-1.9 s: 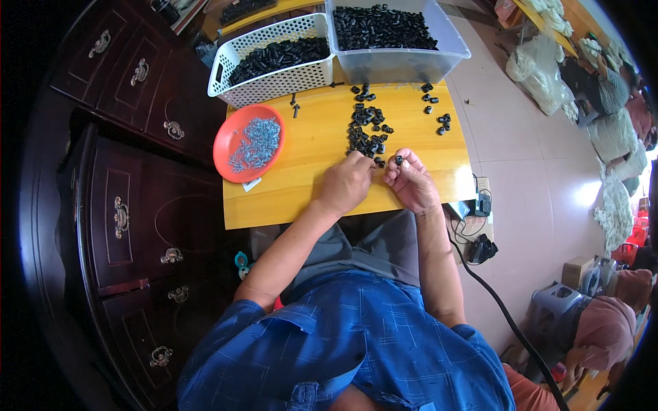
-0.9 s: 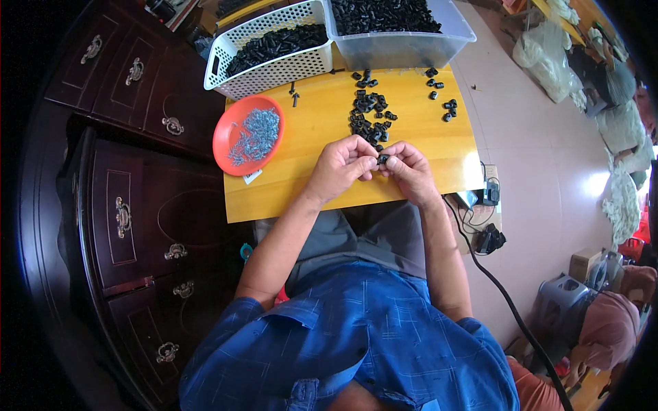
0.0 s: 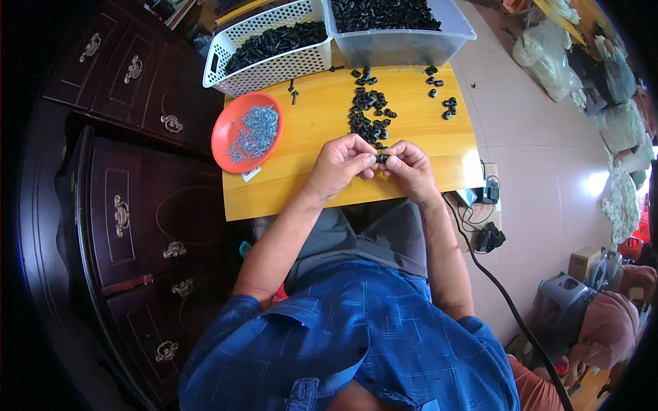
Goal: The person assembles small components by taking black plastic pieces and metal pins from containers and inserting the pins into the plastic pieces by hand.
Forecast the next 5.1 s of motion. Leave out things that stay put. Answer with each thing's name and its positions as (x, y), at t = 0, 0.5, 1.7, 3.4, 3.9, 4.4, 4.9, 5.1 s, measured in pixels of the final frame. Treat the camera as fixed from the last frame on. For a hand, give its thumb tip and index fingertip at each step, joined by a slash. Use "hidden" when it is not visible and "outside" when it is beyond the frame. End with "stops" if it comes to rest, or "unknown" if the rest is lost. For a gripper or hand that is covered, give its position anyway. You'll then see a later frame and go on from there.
left hand: (372, 156)/(372, 155) (374, 154)/(374, 152) (366, 154)/(369, 151) (292, 70)/(293, 51) (352, 152)/(353, 136) (351, 130)/(353, 121) (398, 74)/(395, 67) (402, 76)/(396, 73)
right hand: (387, 160)/(385, 155) (391, 159)/(388, 153) (375, 161)/(373, 156) (399, 148)/(402, 140) (380, 151)/(382, 141) (443, 131)/(444, 129) (434, 136)/(434, 131) (431, 138)/(434, 134)

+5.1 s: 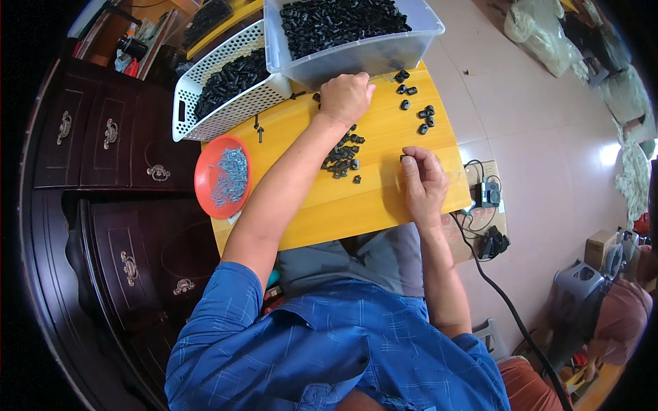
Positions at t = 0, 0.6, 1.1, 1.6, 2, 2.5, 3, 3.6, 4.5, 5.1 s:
black plastic sleeve: (403, 158) (408, 157) (345, 183) (313, 202) (333, 218) (369, 194) (362, 193) (351, 191) (349, 197) (343, 199)
small black plastic insert: hidden hidden hidden hidden hidden hidden (320, 175) (318, 195) (341, 198) hidden
left hand: (371, 87)/(365, 84) (342, 142)/(341, 141) (313, 194)/(312, 190) (292, 209)/(290, 206) (322, 225)/(320, 221) (322, 176)/(322, 161) (317, 175)/(317, 170) (319, 197)/(323, 189) (336, 197)/(338, 192) (335, 202)/(335, 199)
right hand: (406, 159)/(409, 153) (412, 157)/(410, 151) (352, 181)/(344, 174) (317, 200)/(312, 195) (336, 217)/(331, 214) (376, 193)/(366, 190) (368, 191)/(361, 187) (357, 191)/(352, 184) (355, 194)/(352, 190) (346, 201)/(349, 200)

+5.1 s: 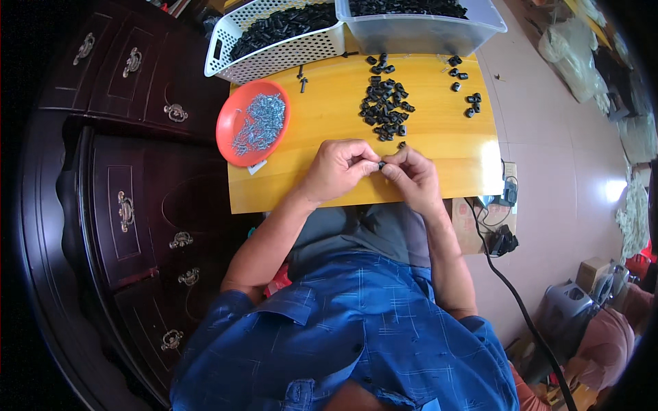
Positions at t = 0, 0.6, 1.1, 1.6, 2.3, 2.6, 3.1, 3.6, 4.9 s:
black plastic sleeve: (382, 164) (393, 151) (381, 155) (330, 139) hidden hidden hidden hidden hidden
black plastic sleeve: hidden hidden hidden hidden hidden hidden (409, 132) (438, 148) (427, 142)
left hand: (374, 166)/(375, 163) (386, 163)/(391, 139) (383, 163)/(384, 141) (328, 149)/(330, 129) (391, 139)/(390, 125) (394, 136)/(391, 127) (404, 134)/(406, 128) (440, 128)/(442, 120) (404, 137)/(403, 134)
right hand: (385, 167)/(389, 167) (396, 159)/(388, 155) (419, 147)/(402, 153) (433, 142)/(420, 145) (424, 144)/(417, 146) (424, 145)/(417, 147) (424, 145)/(419, 143) (443, 147)/(443, 138) (429, 145)/(425, 134)

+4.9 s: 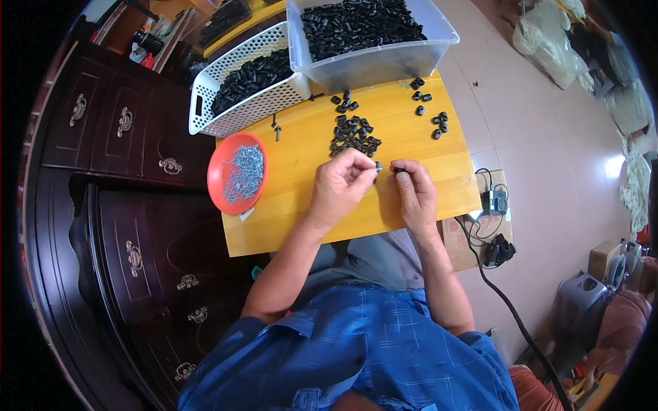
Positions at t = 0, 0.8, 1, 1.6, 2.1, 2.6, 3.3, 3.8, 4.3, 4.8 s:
black plastic sleeve: (398, 171) (392, 183) (393, 187) (404, 174) (386, 189) (379, 197) (366, 202) (360, 183) (345, 188) (338, 195)
small black plastic insert: hidden hidden hidden hidden (361, 189) (371, 198) hidden hidden hidden hidden
left hand: (372, 171)/(371, 169) (384, 185)/(383, 177) (382, 193)/(378, 181) (373, 184)/(372, 176) (359, 190)/(362, 184) (365, 199)/(366, 193) (358, 202)/(361, 199) (356, 202)/(347, 167) (347, 196)/(341, 176) (337, 201)/(333, 184)
right hand: (400, 173)/(394, 164) (394, 184)/(393, 177) (398, 186)/(395, 179) (409, 175)/(407, 165) (392, 190)/(387, 182) (385, 197)/(379, 192) (369, 205)/(369, 201) (367, 189)/(361, 183) (383, 179)/(368, 182) (419, 168)/(406, 169)

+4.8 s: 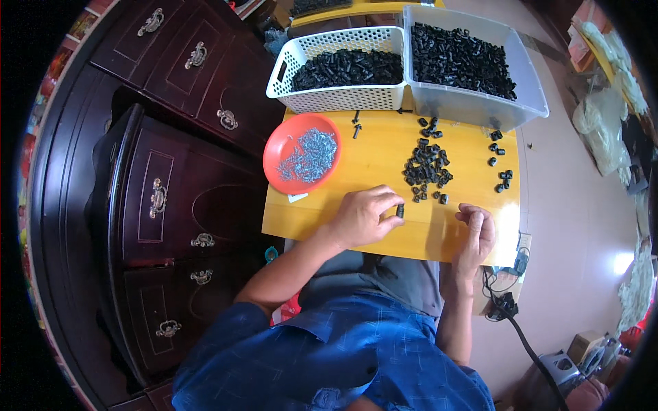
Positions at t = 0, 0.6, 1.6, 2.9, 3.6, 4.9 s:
black plastic sleeve: (443, 198) (443, 198) (455, 202) (448, 220) (423, 226) (449, 204)
left hand: (397, 216)/(399, 199) (386, 158)/(394, 146) (455, 126)/(451, 125) (429, 220)/(432, 215) (414, 223)/(415, 221) (409, 204)/(412, 204)
right hand: (478, 213)/(467, 209) (443, 207)/(453, 192) (449, 208)/(455, 198) (455, 219)/(451, 213) (426, 227)/(424, 224) (455, 204)/(450, 198)

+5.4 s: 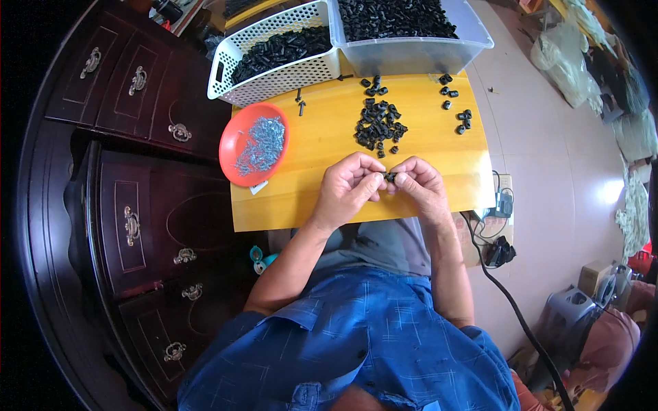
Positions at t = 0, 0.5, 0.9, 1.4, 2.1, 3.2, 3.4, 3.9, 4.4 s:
black plastic sleeve: (392, 177) (394, 179) (390, 180) (393, 170) (381, 161) hidden hidden hidden hidden
left hand: (379, 175)/(380, 170) (383, 178)/(385, 177) (383, 178)/(384, 180) (387, 171)/(392, 161) (384, 172)/(384, 153) (336, 155)/(337, 138) (347, 188)/(351, 178) (348, 183)/(349, 173) (380, 192)/(385, 183)
right hand: (398, 175)/(395, 173) (401, 178)/(398, 177) (393, 180)/(394, 180) (396, 173)/(392, 170) (415, 162)/(405, 165) (434, 78)/(435, 76) (429, 77)/(431, 76) (428, 95)/(430, 96) (387, 192)/(390, 187)

